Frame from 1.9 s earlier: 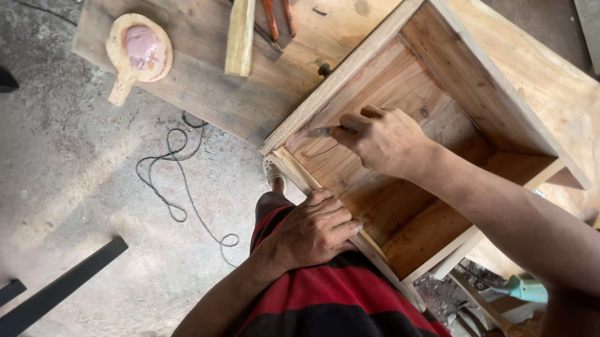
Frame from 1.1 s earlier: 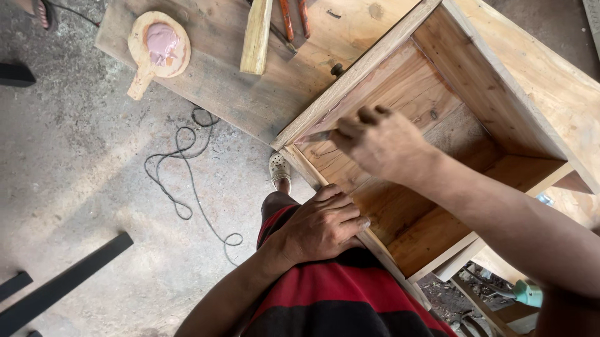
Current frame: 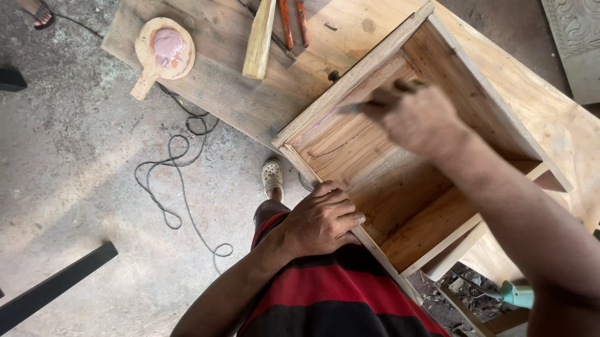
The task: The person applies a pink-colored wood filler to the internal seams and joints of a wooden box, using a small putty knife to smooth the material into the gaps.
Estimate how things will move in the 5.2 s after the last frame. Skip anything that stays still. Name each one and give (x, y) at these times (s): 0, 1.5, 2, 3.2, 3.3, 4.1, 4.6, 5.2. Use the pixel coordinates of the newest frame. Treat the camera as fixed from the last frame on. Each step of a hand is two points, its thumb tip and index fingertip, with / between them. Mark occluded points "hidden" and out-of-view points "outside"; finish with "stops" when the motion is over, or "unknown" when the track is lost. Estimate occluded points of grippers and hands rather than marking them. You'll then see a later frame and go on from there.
small putty knife: (361, 107) (330, 162) (321, 164) (382, 160) (376, 163) (315, 155) (312, 152) (342, 151)
left hand: (358, 242)/(361, 219) (312, 204)/(306, 184) (310, 201)/(304, 183) (311, 200)/(314, 191) (313, 197)/(315, 188) (297, 201)/(301, 192) stops
right hand: (391, 115)/(369, 110) (345, 173)/(331, 156) (320, 188)/(325, 166) (401, 180)/(385, 157) (399, 180)/(376, 157) (347, 166)/(314, 148) (340, 167)/(316, 149) (368, 172)/(354, 156)

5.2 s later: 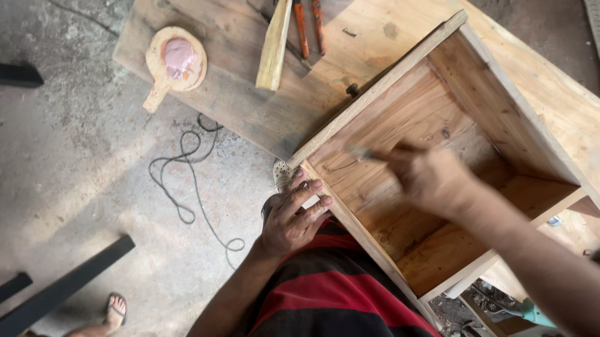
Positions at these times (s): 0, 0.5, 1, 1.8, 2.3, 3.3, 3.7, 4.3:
small putty knife: (372, 154) (346, 161) (339, 175) (335, 179) (335, 177) (390, 179) (393, 187) (353, 188)
left hand: (329, 209)/(331, 198) (317, 208)/(327, 199) (313, 207)/(326, 198) (308, 207)/(319, 195) (302, 202)/(313, 188) (254, 213)/(256, 174) (331, 215)/(313, 170) (323, 211)/(316, 181)
right hand: (401, 177)/(385, 159) (378, 198)/(355, 158) (359, 201)/(345, 168) (351, 202)/(337, 176) (359, 203)/(333, 177) (408, 198)/(399, 175) (400, 196)/(391, 184) (376, 202)/(362, 189)

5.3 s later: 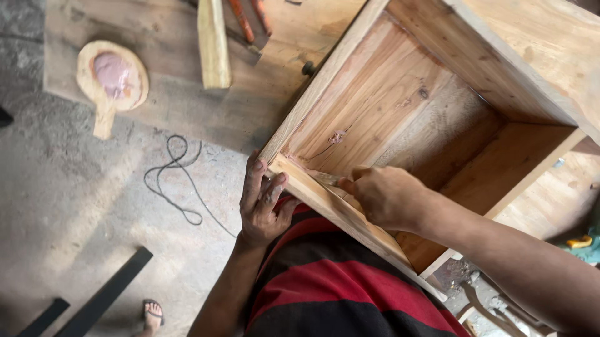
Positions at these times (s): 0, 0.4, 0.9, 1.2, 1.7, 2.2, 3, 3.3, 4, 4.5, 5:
small putty knife: (331, 180) (323, 170) (310, 159) (312, 160) (313, 165) (304, 159) (338, 186) (325, 147) (308, 135) (309, 138) (312, 138)
left hand: (299, 199)/(283, 174) (298, 198)/(282, 175) (300, 199)/(271, 171) stops
right hand: (356, 192)/(332, 178) (347, 184)/(328, 174) (334, 176)/(314, 160) (343, 182)/(322, 165) (335, 185)/(315, 167) (329, 177)/(310, 161) (367, 199)/(345, 189) (372, 144)/(334, 146) (339, 126)/(312, 131) (342, 123)/(312, 125) (334, 127)/(319, 128)

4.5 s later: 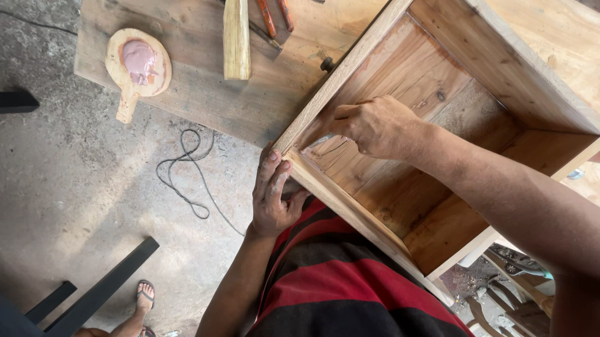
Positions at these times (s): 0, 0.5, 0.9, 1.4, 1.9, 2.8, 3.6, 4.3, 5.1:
small putty knife: (325, 138) (328, 139) (330, 137) (325, 131) (326, 131) (354, 172) (380, 200) (351, 182) (367, 196)
right hand: (359, 126)/(330, 125) (351, 130)/(336, 129) (351, 128)/(332, 130) (359, 129)/(340, 131) (355, 128)/(338, 127) (382, 198)/(364, 173) (391, 212)/(382, 208) (374, 200)/(351, 186) (388, 208)/(364, 199)

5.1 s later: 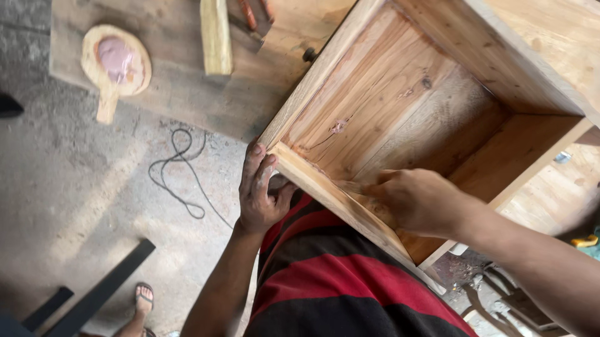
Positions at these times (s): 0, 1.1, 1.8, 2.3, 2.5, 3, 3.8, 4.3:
small putty knife: (356, 188) (336, 145) (365, 133) (384, 121) (365, 133) (390, 121) (351, 150) (377, 120)
right hand: (377, 199)/(354, 191) (376, 142)/(340, 144) (402, 147)/(378, 126) (409, 136)/(389, 115) (380, 161)/(368, 138) (407, 142)/(396, 122) (372, 174)/(354, 151) (384, 147)/(380, 129)

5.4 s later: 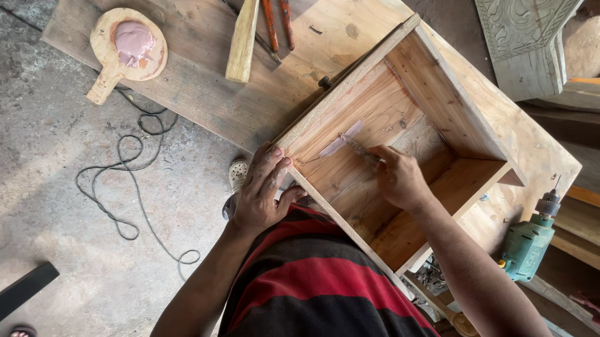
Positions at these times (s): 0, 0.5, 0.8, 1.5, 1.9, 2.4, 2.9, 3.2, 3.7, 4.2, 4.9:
small putty knife: (366, 153) (351, 164) (381, 142) (386, 133) (391, 128) (386, 130) (382, 148) (384, 134) (388, 134) (395, 140) (393, 150)
right hand: (384, 159)/(367, 149) (367, 171)/(354, 166) (385, 160)/(379, 152) (396, 153)/(392, 138) (399, 149)/(399, 132) (392, 153)/(390, 140) (392, 164)/(379, 144) (391, 149)/(384, 135) (397, 155)/(391, 135) (400, 155)/(392, 138) (407, 164)/(394, 150)

